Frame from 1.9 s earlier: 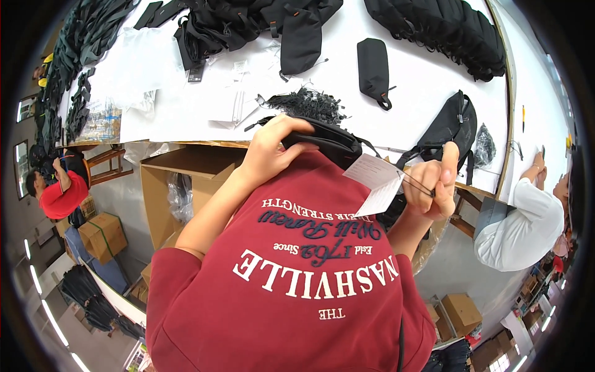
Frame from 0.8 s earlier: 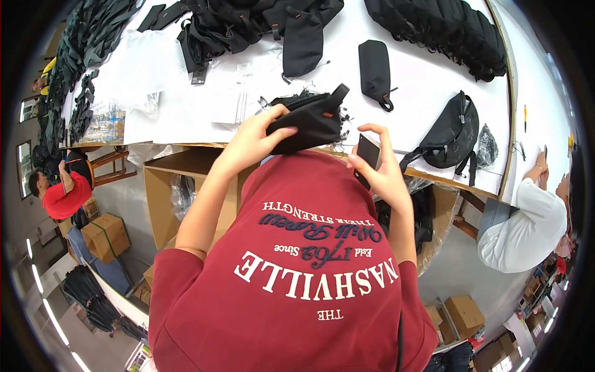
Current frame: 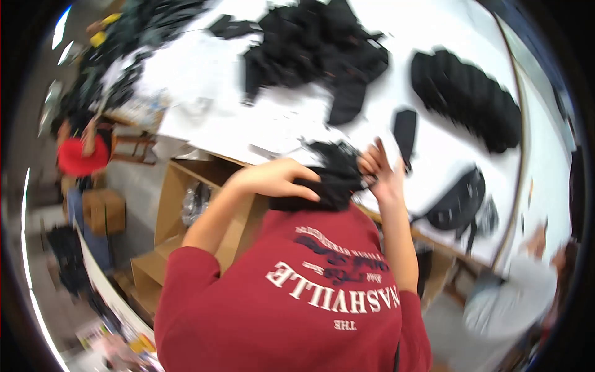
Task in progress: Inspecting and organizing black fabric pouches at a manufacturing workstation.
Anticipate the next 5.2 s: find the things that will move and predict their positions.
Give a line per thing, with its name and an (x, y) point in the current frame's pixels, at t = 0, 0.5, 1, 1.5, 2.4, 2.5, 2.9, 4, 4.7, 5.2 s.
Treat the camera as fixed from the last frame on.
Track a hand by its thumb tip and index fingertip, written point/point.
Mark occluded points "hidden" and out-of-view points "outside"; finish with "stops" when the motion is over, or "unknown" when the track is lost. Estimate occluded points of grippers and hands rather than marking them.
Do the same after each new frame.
black fabric zipper pouch: (321, 189) (350, 175) (349, 197) (361, 175) (360, 157) (358, 158) (356, 162) (360, 168) (335, 138) (355, 157)
black and white paper hang tags: (389, 153) (369, 141) hidden hidden hidden hidden hidden hidden hidden hidden
small white desiccant packet: hidden hidden hidden hidden (291, 110) (305, 104) hidden hidden hidden hidden
left hand: (316, 201)/(314, 189) (329, 187)/(326, 176) (338, 196)/(343, 188) (304, 135)/(303, 125) (305, 110)/(299, 103) (317, 109)/(311, 100) (350, 146)/(356, 137) (365, 179)/(366, 157) (329, 134)/(343, 134) (332, 140)/(343, 140)
right hand: (393, 138)/(383, 152) (373, 133)/(381, 146) (359, 199)/(365, 193) (373, 191)/(384, 189) (369, 178)/(375, 171) (366, 178)/(371, 172) (361, 174)/(364, 167) (402, 144)/(407, 137) (358, 193)/(356, 189) (371, 191)/(366, 166)

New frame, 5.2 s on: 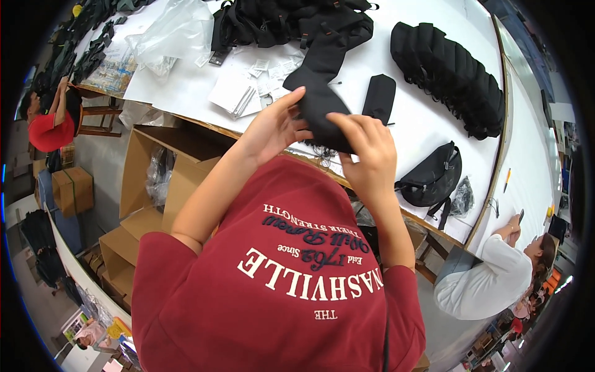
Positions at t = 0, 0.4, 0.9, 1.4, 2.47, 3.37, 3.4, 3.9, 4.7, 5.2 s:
black fabric zipper pouch: (324, 113) (321, 134) (308, 161) (298, 184) (385, 101) (390, 106) stops
black and white paper hang tags: hidden hidden hidden hidden hidden (259, 99) (265, 100) (289, 119) (331, 133) (330, 140)
thin black tag string: hidden hidden hidden hidden hidden hidden hidden (347, 152) (357, 140) (352, 139)
left hand: (299, 91)/(312, 94) (288, 120)/(290, 105) (273, 153)/(281, 140) (272, 166)/(263, 168) (223, 90)/(209, 79) (269, 98)/(254, 87) (277, 102)/(259, 88) (299, 137)/(288, 105) (340, 141)/(340, 132) (338, 140)/(344, 133)
right hand: (341, 148)/(336, 118) (363, 148)/(372, 131) (362, 183)/(356, 163) (344, 188)/(343, 185) (380, 117)/(386, 119) (347, 149)/(351, 144) (343, 148)/(347, 143) (347, 155)/(353, 151) (356, 145)/(360, 144) (354, 144)/(358, 140)

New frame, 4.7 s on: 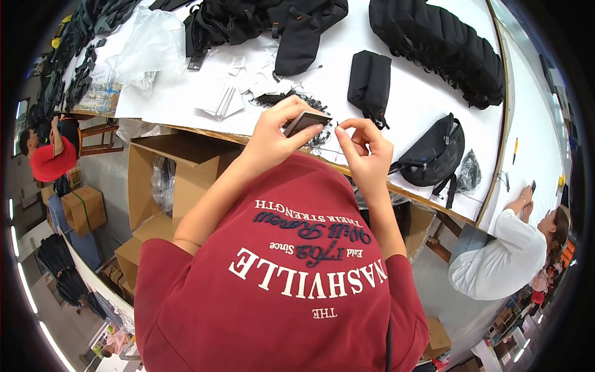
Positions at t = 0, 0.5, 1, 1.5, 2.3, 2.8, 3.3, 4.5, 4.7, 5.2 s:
black fabric zipper pouch: hidden hidden hidden (284, 22) (297, 98) (297, 115) (295, 121) (306, 130) (309, 141) (305, 159)
black and white paper hang tags: (308, 123) (306, 131) (303, 148) (329, 115) (328, 103) (325, 122) (321, 145) (330, 150) (327, 156) (339, 194)
thin black tag string: (337, 126) (330, 126) (319, 134) (339, 120) hidden hidden (315, 121) (326, 127) (325, 125) (346, 153)
left hand: (318, 130)/(318, 120) (314, 130)/(319, 122) (316, 131)/(313, 134) (285, 37)/(271, 33) (301, 105)/(306, 101) (290, 110)/(290, 107) (309, 114)/(311, 110) (321, 136)/(318, 133) (321, 128)/(320, 122) (311, 153)/(328, 157)
right hand: (337, 132)/(342, 130) (333, 132)/(337, 126) (322, 138)/(325, 135) (341, 120)/(336, 124) (316, 112)/(318, 108) (314, 121)/(313, 119) (320, 136)/(319, 131) (331, 128)/(331, 118) (330, 127)/(331, 118) (363, 140)/(353, 121)

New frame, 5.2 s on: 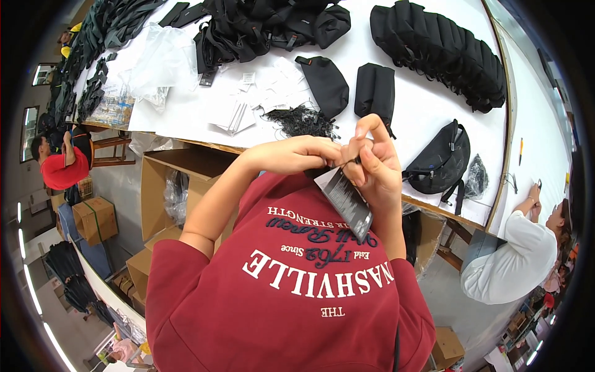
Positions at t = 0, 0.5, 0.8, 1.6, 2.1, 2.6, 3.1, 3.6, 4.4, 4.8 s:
black fabric zipper pouch: (314, 170) (301, 168) (296, 163) (291, 156) (293, 152) (286, 138) (287, 141) (295, 145) (327, 164) (325, 172)
black and white paper hang tags: (346, 200) (346, 188) (343, 176) (337, 162) (340, 161) (333, 144) (337, 152) (401, 124) (394, 114) (332, 130)
thin black tag string: (351, 161) (372, 167) (371, 157) (367, 152) hidden hidden hidden hidden hidden hidden
left hand: (320, 164)/(336, 167) (292, 157)/(304, 150) (280, 158)/(283, 145) (273, 153)/(270, 141) (278, 157)/(273, 150) (275, 144)/(272, 141) (276, 144)/(273, 145) (282, 149)/(276, 145) (315, 179)/(308, 167) (314, 173)/(311, 160)
right hand: (367, 148)/(357, 131) (407, 149)/(405, 143) (406, 141)/(405, 137) (402, 143)/(400, 138) (355, 137)/(351, 120) (329, 147)/(351, 117) (347, 140)/(333, 129) (393, 131)/(393, 124) (406, 111)/(388, 123) (334, 135)/(360, 140)

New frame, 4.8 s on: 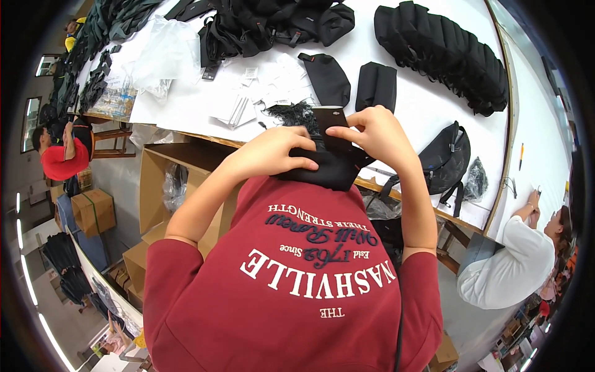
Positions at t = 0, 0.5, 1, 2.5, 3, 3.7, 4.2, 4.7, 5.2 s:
black fabric zipper pouch: (324, 167) (332, 162) (316, 155) (306, 91) (333, 129) (316, 91) (315, 93) (307, 92) (297, 91)
left hand: (313, 168)/(310, 155) (309, 156)/(310, 144) (262, 91)/(257, 84) (302, 85)/(304, 76) (341, 102)/(345, 96) (313, 59)/(326, 65) (316, 60)/(322, 62) (307, 59)/(315, 60) (299, 62)/(301, 61)
right hand: (334, 130)/(360, 136) (329, 151)/(344, 148) (340, 172)/(348, 164) (364, 118)/(357, 107) (379, 86)/(385, 81) (336, 140)/(337, 135) (332, 143)/(335, 138) (335, 148)/(329, 134) (347, 132)/(341, 112)

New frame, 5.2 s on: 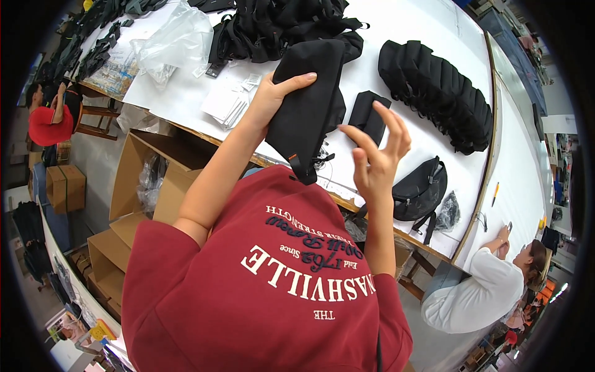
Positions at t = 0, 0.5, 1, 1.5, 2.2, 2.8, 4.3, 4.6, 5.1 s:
black fabric zipper pouch: (305, 104) (305, 110) (308, 119) (342, 117) (321, 156) (302, 193) (352, 118) (373, 117) (390, 132)
left hand: (315, 78)/(314, 77) (316, 82)/(314, 81) (315, 90)/(320, 94) (305, 99)/(305, 96) (293, 135)/(293, 126) (258, 182)/(260, 170) (325, 222)/(343, 214) (323, 179)/(330, 176) (274, 143)/(271, 137)
right hand: (347, 149)/(343, 131) (335, 156)/(339, 141) (353, 130)/(354, 105) (360, 151)/(373, 119) (366, 163)/(372, 156) (352, 222)/(358, 208) (385, 147)/(384, 152) (398, 140)/(395, 146) (391, 148)/(391, 155)

